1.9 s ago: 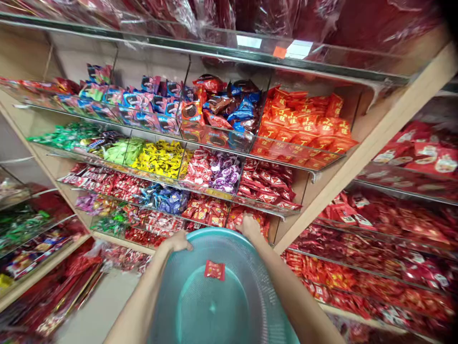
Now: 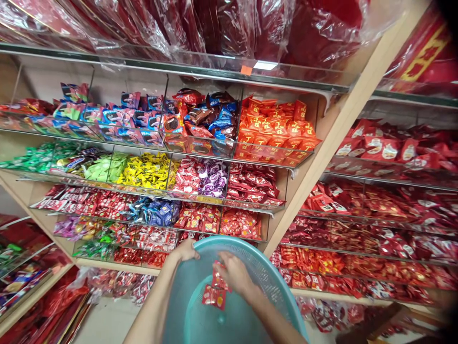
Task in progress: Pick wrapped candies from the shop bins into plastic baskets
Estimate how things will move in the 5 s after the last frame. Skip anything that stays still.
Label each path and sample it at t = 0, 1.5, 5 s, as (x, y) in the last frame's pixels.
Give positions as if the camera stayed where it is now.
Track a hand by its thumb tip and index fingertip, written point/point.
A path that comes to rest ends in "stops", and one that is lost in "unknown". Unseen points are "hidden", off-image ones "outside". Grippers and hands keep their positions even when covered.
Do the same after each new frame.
teal plastic basket: (229, 304) (226, 292) (228, 308)
right hand: (216, 265)/(216, 256) (243, 226)/(247, 225) (236, 306)/(245, 300)

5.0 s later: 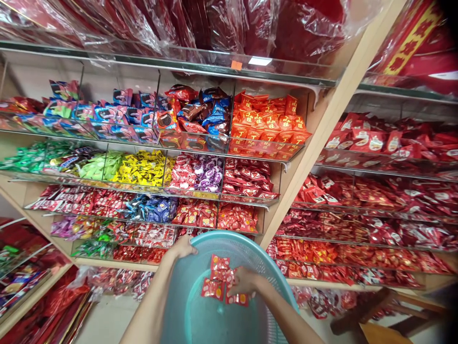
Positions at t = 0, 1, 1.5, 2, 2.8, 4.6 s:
teal plastic basket: (226, 298) (222, 283) (224, 288) (228, 292) (231, 299) (221, 290)
red wrapped candy: (237, 292) (229, 285) (233, 287) (237, 287) hidden hidden
right hand: (234, 295)/(242, 289) (243, 221)/(249, 214) (242, 223)/(248, 215) (236, 269)/(233, 253) (232, 294)/(228, 272) (227, 215)/(231, 211)

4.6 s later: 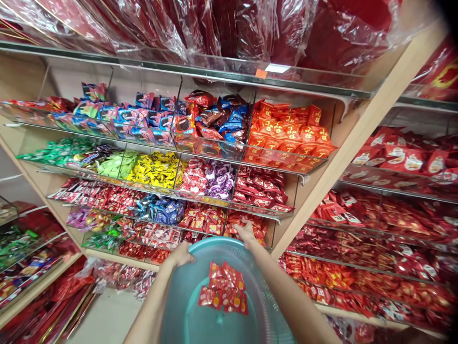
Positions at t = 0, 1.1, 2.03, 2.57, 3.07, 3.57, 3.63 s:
teal plastic basket: (225, 303) (228, 310) (231, 313) (229, 307) (220, 287) stops
right hand: (235, 224)/(240, 219) (222, 294)/(222, 286) (220, 290)/(215, 284) (236, 236)/(236, 234) unknown

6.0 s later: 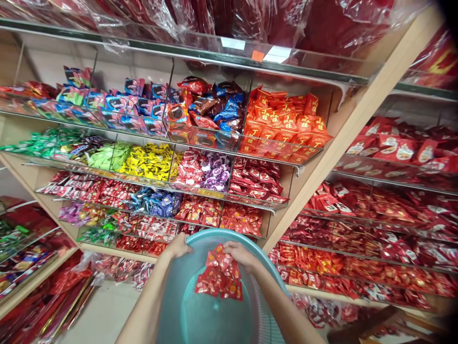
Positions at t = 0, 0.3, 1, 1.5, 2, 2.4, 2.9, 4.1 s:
teal plastic basket: (224, 296) (224, 294) (223, 293) (221, 285) (218, 286) (220, 291) (229, 299) (232, 304)
handful of red wrapped candies: (223, 258) (220, 261) (213, 262) hidden hidden hidden hidden hidden
handful of red wrapped candies: hidden hidden hidden hidden hidden (249, 231) (232, 263) (226, 270)
right hand: (224, 251)/(224, 251) (219, 253)/(219, 255) (205, 269)/(217, 252) (231, 222)/(245, 216) (236, 226)/(243, 213) (244, 229)/(251, 222) (232, 269)/(231, 256) (224, 265)/(224, 268)

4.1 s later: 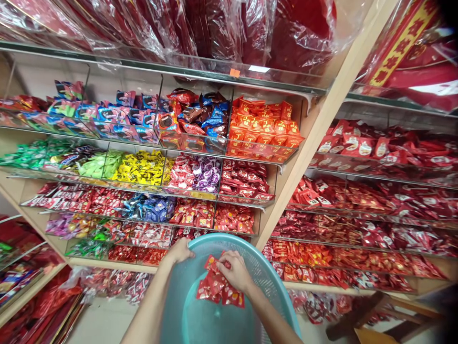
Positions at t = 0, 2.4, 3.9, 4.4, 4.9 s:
teal plastic basket: (228, 300) (232, 277) (227, 282) stops
left hand: (194, 256)/(192, 254) (202, 246)/(201, 245) stops
right hand: (219, 262)/(219, 265) (247, 231)/(240, 213) (222, 251)/(219, 240) (220, 254)/(221, 241) (225, 267)/(223, 250)

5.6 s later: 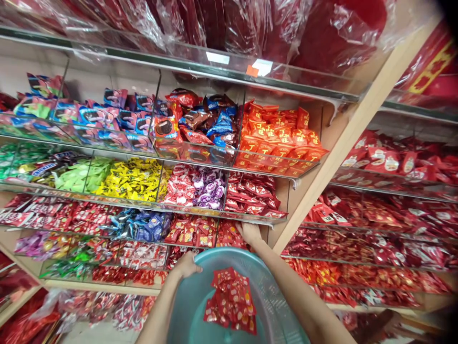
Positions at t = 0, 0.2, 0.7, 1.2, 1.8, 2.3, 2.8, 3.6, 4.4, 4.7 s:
teal plastic basket: (234, 308) (230, 296) (230, 295) (237, 302) (237, 303) (233, 309) (233, 313) (234, 311) (233, 299) (235, 303)
handful of red wrapped candies: hidden hidden hidden hidden (246, 235) (233, 267) (234, 268) (236, 276) hidden hidden
right hand: (238, 224)/(240, 217) (240, 221)/(237, 214) (235, 223)/(240, 218) (237, 241)/(239, 229) (241, 233)/(240, 223) (231, 278)/(228, 257) (232, 279)/(231, 260) (237, 239)/(237, 228) (230, 231)/(228, 221) (230, 234)/(228, 224)

